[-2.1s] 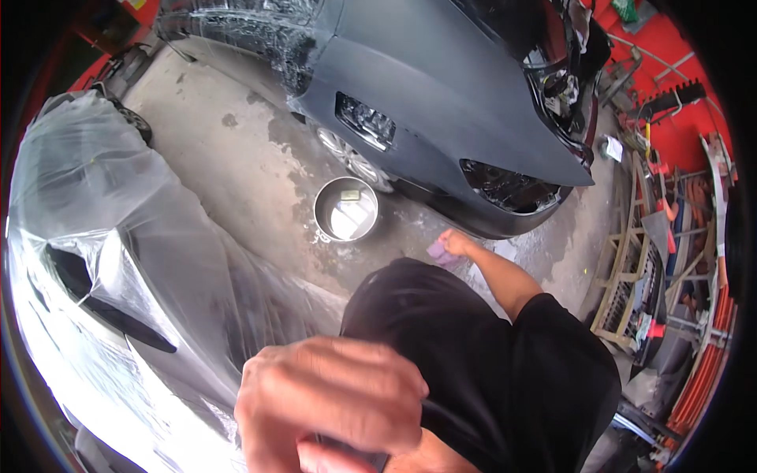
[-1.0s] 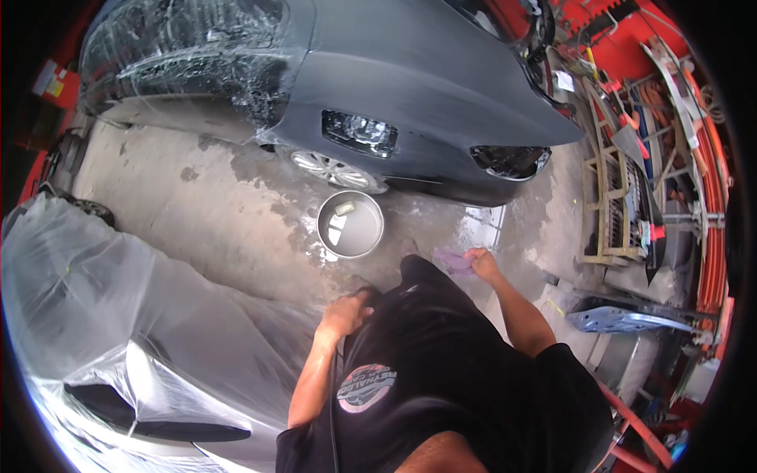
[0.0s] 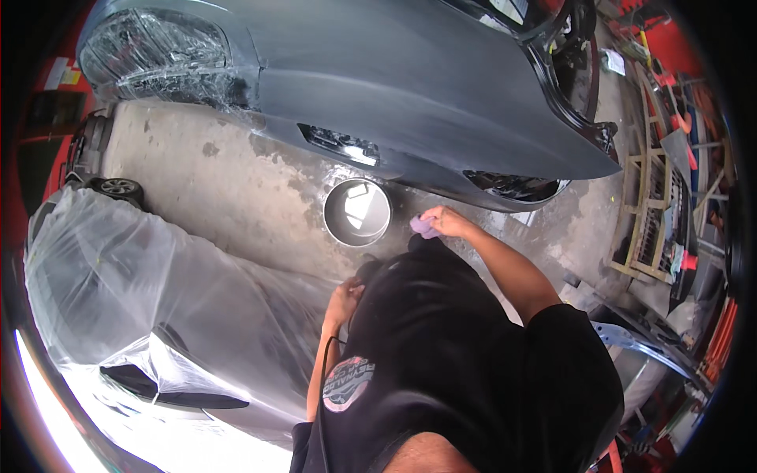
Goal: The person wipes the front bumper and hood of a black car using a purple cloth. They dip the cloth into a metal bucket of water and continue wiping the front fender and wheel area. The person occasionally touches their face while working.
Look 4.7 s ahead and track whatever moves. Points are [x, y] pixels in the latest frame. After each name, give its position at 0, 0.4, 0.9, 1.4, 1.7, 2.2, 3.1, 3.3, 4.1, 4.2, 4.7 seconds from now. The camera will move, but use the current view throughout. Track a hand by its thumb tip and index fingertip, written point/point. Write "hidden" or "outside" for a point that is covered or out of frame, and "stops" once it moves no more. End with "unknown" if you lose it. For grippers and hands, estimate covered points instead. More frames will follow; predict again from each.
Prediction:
purple cloth: [425, 226] [390, 235] [328, 268] [329, 277] [334, 276] [332, 268] [374, 276] [413, 281] [450, 261] [448, 260] [441, 259]
left hand: [362, 288]/[358, 279] [352, 281]/[349, 270] [332, 280]/[327, 249] [326, 277]/[331, 270] [329, 275]/[333, 268] [330, 271]/[332, 261] [371, 280]/[367, 271] [411, 284]/[409, 278] [444, 261]/[444, 256] [442, 260]/[442, 255] [435, 260]/[435, 255]
right hand: [434, 223]/[423, 219] [394, 228]/[383, 222] [337, 274]/[322, 262] [382, 295]/[379, 279] [419, 333]/[424, 334] [449, 338]/[447, 339] [475, 288]/[470, 279] [493, 252]/[485, 237] [455, 184]/[454, 155] [450, 181]/[450, 152] [377, 159]/[367, 129]

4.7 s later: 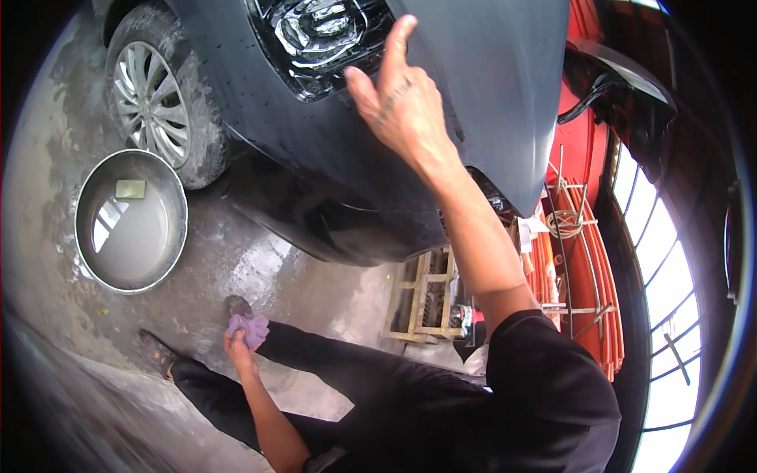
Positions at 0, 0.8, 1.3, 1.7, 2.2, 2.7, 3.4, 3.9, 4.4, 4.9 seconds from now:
purple cloth: [250, 329] [244, 332] [242, 330] [250, 323] [371, 245] [394, 94] [436, 235] [333, 354] [153, 261] [155, 247]
left hand: [242, 330]/[237, 323] [236, 334]/[232, 325] [235, 331]/[231, 324] [243, 327]/[238, 314] [283, 346]/[290, 339] [401, 400]/[402, 392] outside/[350, 468] [353, 459]/[360, 454] [684, 298]/[545, 151] outside
right hand: [356, 78]/[422, 28] [376, 97]/[430, 45] [397, 124]/[444, 76] [296, 302]/[267, 269] [385, 272]/[375, 250] [362, 35]/outside [450, 272]/[432, 254] [332, 331]/[311, 327] [154, 245]/[146, 239] [156, 237]/[154, 227]

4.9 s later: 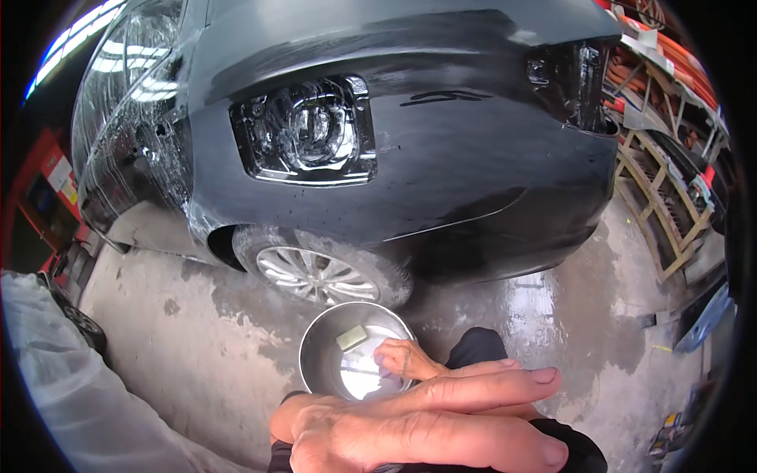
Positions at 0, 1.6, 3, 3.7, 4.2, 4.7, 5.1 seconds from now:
purple cloth: [388, 368] [408, 201] [481, 210] [469, 257] [405, 243] [406, 243] [498, 228]
left hand: outside [310, 338]/[310, 329] stops
right hand: [384, 360]/[378, 354] [377, 223]/[375, 194] [464, 208]/[480, 178] [465, 270]/[450, 250] [388, 255]/[381, 231] [399, 252]/[386, 230] [472, 237]/[490, 208]

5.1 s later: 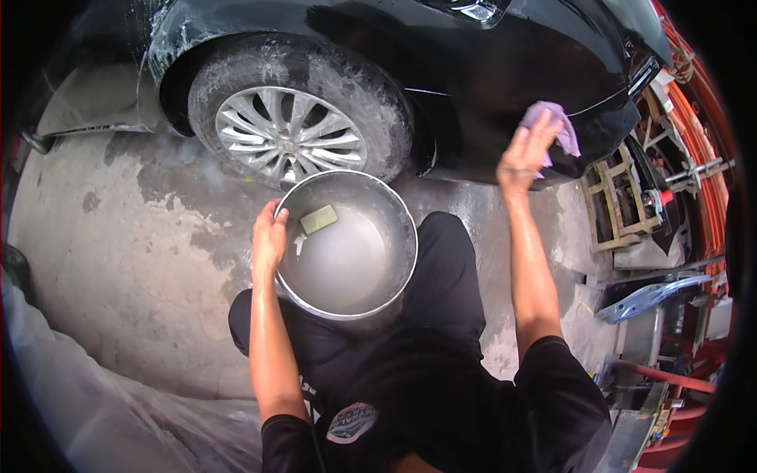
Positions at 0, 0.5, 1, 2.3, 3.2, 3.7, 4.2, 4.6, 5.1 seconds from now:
purple cloth: [550, 130] [348, 25] [598, 23] outside [540, 99] [619, 134] [626, 128] [595, 154] [507, 135]
left hand: [283, 209]/[281, 200] [280, 211]/[278, 202] [278, 212]/[276, 202] [283, 210]/[280, 200] [275, 211]/[274, 202] [271, 210]/[266, 201] [261, 213]/[251, 205] [261, 214]/[246, 206] [254, 212]/[237, 205]
right hand: [520, 128]/[547, 110] [327, 53]/[298, 22] [551, 1]/outside outside [526, 104]/[531, 78] [621, 119]/[639, 125] [629, 110]/[633, 100] [609, 139]/[611, 136] [491, 138]/[513, 120]

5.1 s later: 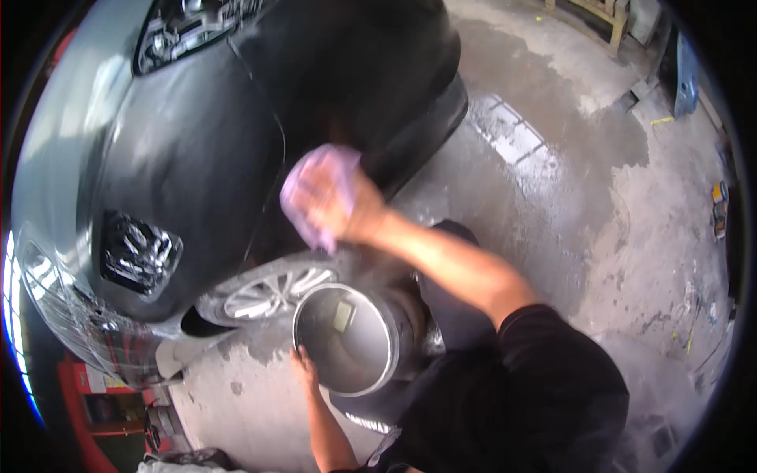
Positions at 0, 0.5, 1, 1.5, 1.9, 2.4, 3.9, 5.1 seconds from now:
purple cloth: [319, 193] [350, 182] [454, 104] [350, 245] [475, 112] [361, 238] [377, 310] [388, 286]
left hand: [301, 349]/[294, 349] [305, 344]/[298, 343] [306, 345]/[299, 346] [303, 346]/[299, 346] [304, 344]/[297, 344] [304, 342]/[302, 343] outside outside
right hand: [318, 209]/[298, 191] [329, 189]/[330, 163] [434, 98]/[444, 87] [343, 224]/[357, 204] [464, 88]/[472, 85] [359, 222]/[351, 225] [368, 316]/[362, 310] [379, 302]/[372, 295]

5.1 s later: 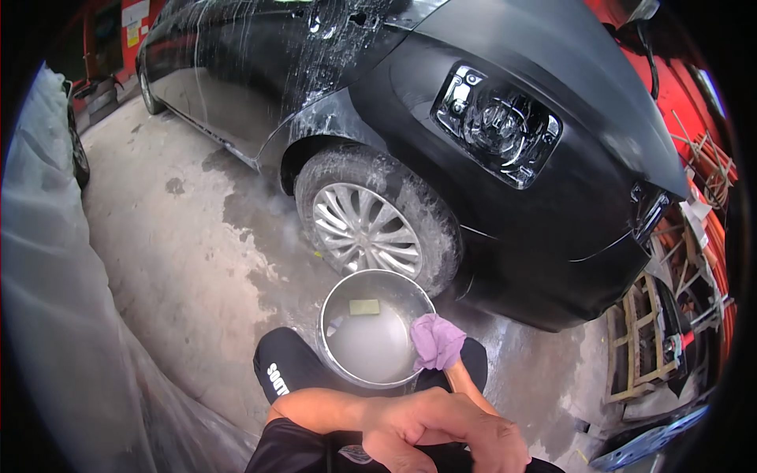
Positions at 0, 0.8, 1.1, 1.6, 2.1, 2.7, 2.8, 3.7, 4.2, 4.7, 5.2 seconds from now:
purple cloth: [436, 341] [435, 344] [424, 340] [422, 335] [418, 337] [416, 339] [414, 339] [413, 340] [417, 339] [420, 347] [418, 340]
left hand: outside [458, 359]/[464, 342] [432, 338]/[434, 319] [435, 124]/[429, 98] [472, 1]/outside [617, 99]/[610, 60] [647, 139]/[647, 100] [614, 242]/[605, 234] [638, 242]/[638, 231] [682, 210]/[694, 176] [671, 188]/[681, 158]
right hand: [416, 339]/[417, 330] [411, 339]/[411, 322] [412, 334]/[411, 317] [415, 330]/[416, 322] [412, 332]/[414, 323] [411, 334]/[413, 324] [410, 334]/[411, 324] [412, 328]/[407, 320] [417, 326]/[410, 322] stops

